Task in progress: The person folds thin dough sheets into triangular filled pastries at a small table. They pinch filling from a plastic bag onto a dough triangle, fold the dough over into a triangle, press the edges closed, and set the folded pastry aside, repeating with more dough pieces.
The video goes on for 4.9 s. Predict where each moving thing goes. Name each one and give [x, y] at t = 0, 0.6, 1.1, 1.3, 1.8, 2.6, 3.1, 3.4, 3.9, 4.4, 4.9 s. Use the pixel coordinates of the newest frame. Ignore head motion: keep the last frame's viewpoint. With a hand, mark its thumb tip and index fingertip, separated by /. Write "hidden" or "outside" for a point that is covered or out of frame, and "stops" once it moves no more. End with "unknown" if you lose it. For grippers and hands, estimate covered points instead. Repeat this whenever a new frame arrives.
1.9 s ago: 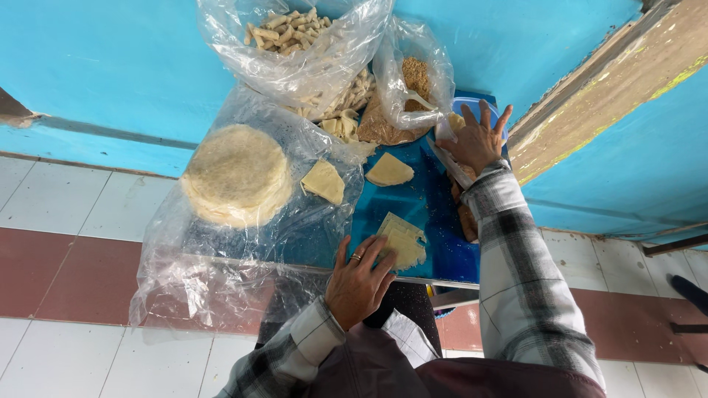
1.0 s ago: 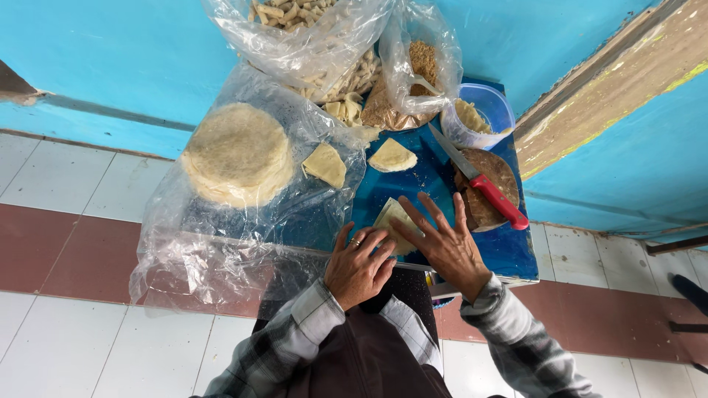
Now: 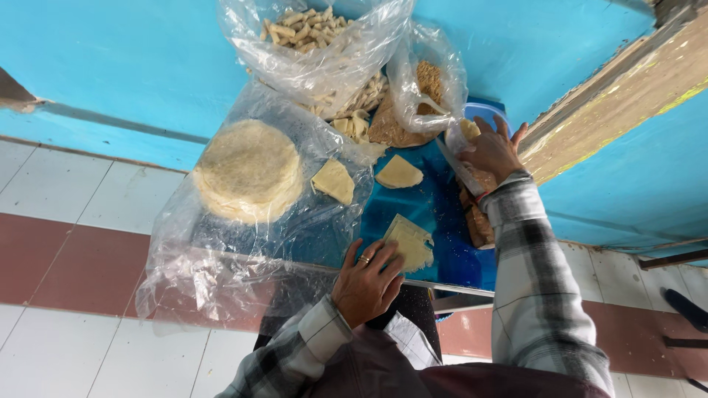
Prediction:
small pale plastic spoon: [431, 104] [431, 104] [431, 104] [431, 104] [424, 98] [453, 115] [421, 247] [418, 246] [416, 245] [420, 247] [442, 148]
left hand: [400, 279]/[401, 259] [401, 279]/[400, 260] [400, 278]/[399, 260] [400, 279]/[400, 260] [401, 281]/[401, 258] [393, 274]/[392, 257] [399, 271]/[394, 257] [409, 254]/[403, 242] [405, 252]/[402, 238] [388, 274]/[381, 267] [395, 275]/[386, 269]
right hand: [446, 156]/[458, 137] [438, 245]/[409, 233] [433, 238]/[399, 221] [439, 210]/[409, 198] [424, 101]/[431, 98] [467, 117]/[468, 116] [437, 241]/[437, 237] [437, 247]/[430, 238] [444, 249]/[432, 236] [444, 247]/[430, 236] [466, 149]/[458, 140]

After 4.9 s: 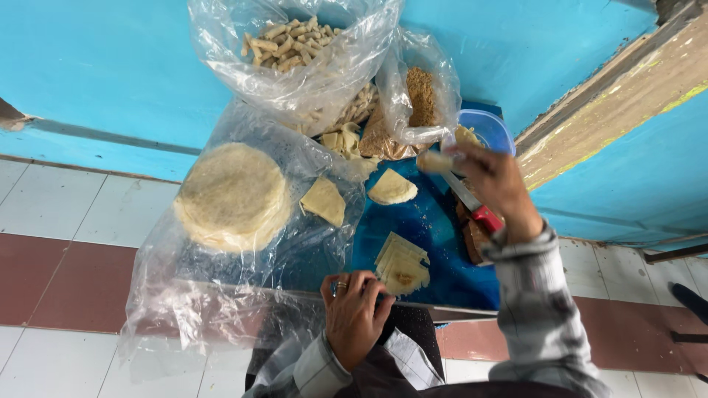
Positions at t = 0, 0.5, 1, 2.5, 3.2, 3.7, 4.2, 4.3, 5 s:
small pale plastic spoon: [436, 163] [426, 122] stops
left hand: [391, 298]/[381, 292] [391, 294]/[385, 294] [394, 292]/[388, 291] [395, 274]/[395, 271] [395, 268]/[390, 266] [394, 271]/[388, 272] [395, 273]/[388, 271] [394, 272]/[387, 270] [389, 263]/[385, 262]
right hand: [461, 163]/[452, 153] [452, 129]/[449, 115] [432, 272]/[434, 263] [407, 279]/[407, 270] [406, 284]/[408, 273] [399, 267]/[401, 258] [398, 267]/[403, 260] [398, 266]/[401, 257] [397, 261]/[401, 254]

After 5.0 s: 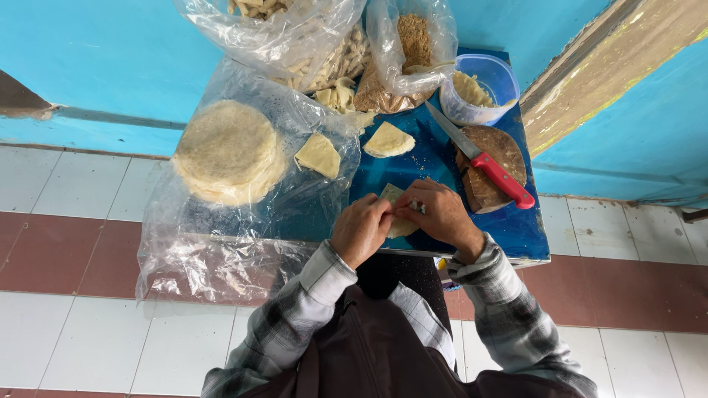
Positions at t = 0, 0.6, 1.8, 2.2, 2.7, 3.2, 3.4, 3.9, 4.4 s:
small pale plastic spoon: [419, 70] [419, 70] [419, 70] [419, 70] [421, 67] [417, 58] [435, 58] [429, 61] [414, 201]
thin triangular dough wrapper: [394, 210] [393, 201] [383, 126] hidden hidden hidden hidden hidden hidden
left hand: [390, 216]/[385, 215] [387, 208]/[385, 204] [364, 204]/[360, 193] [381, 229]/[374, 225] [382, 227]/[373, 224] [383, 224]/[374, 224] [386, 229]/[374, 225] [384, 230]/[374, 226] [386, 210]/[377, 194]
right hand: [398, 213]/[401, 206] [402, 209]/[400, 199] [389, 128]/[391, 111] outside [433, 68]/[443, 61] [432, 49]/[433, 59] [455, 56]/[454, 58] [457, 63]/[456, 64] [444, 197]/[443, 192]

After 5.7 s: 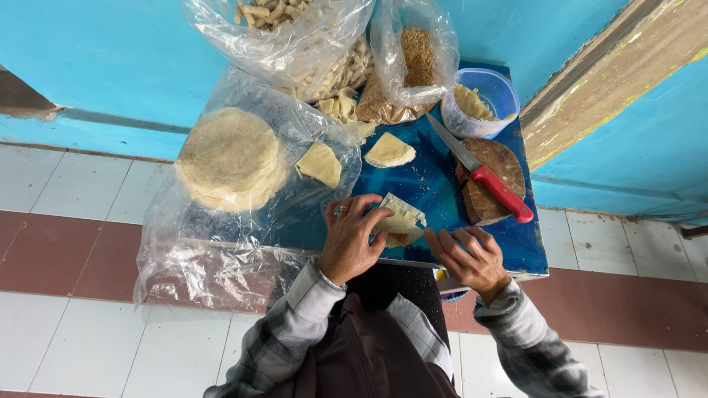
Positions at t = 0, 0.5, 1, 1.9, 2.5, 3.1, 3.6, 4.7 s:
small pale plastic spoon: [407, 229] [406, 227] [419, 79] [422, 79] [439, 96] [402, 227] [433, 81] [410, 52]
left hand: [381, 235]/[388, 216] [403, 241]/[393, 231] [391, 239]/[385, 233] [386, 237]/[383, 234] [379, 235]/[375, 231] [378, 237]/[374, 231] [379, 244]/[370, 238] [395, 243]/[394, 229]
right hand: [438, 244]/[427, 230] [449, 232]/[441, 223] [438, 59]/[436, 67] [437, 62]/[439, 65] [473, 99]/[469, 95] [443, 244]/[429, 227] [456, 82]/[455, 74] [416, 236]/[424, 224]

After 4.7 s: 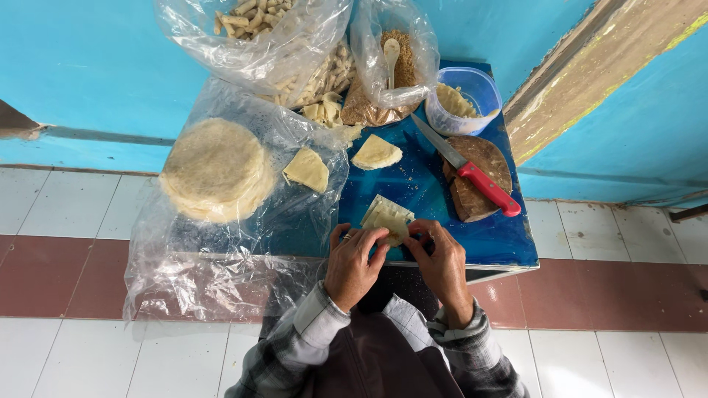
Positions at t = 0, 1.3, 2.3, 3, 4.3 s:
thin triangular dough wrapper: [389, 222] [385, 223] [383, 217] [381, 208] [374, 204]
left hand: [387, 245]/[385, 232] [375, 225]/[372, 214] [379, 230]/[376, 223] [376, 217]/[373, 216] [370, 210]/[366, 204]
right hand: [407, 238]/[414, 225] [394, 240]/[392, 228] [388, 222]/[389, 215] [386, 215]/[388, 210] [378, 222]/[381, 191]

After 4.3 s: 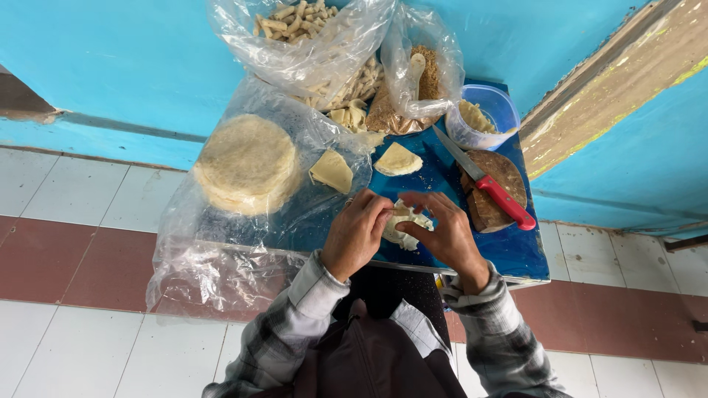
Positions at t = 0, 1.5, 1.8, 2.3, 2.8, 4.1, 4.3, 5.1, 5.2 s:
thin triangular dough wrapper: [396, 210] [368, 210] [371, 210] [382, 217] [385, 217] hidden hidden hidden hidden
left hand: [392, 215]/[389, 209] [368, 219]/[369, 205] [373, 217]/[373, 206] [383, 227]/[385, 210] [385, 227]/[389, 216] unknown
right hand: [398, 227]/[404, 197] [478, 144]/[480, 128] [490, 141]/[488, 130] [413, 239]/[395, 217] [424, 231]/[396, 217] [450, 250]/[446, 238] [443, 240]/[434, 222] [428, 225]/[400, 208] [431, 222]/[399, 208]

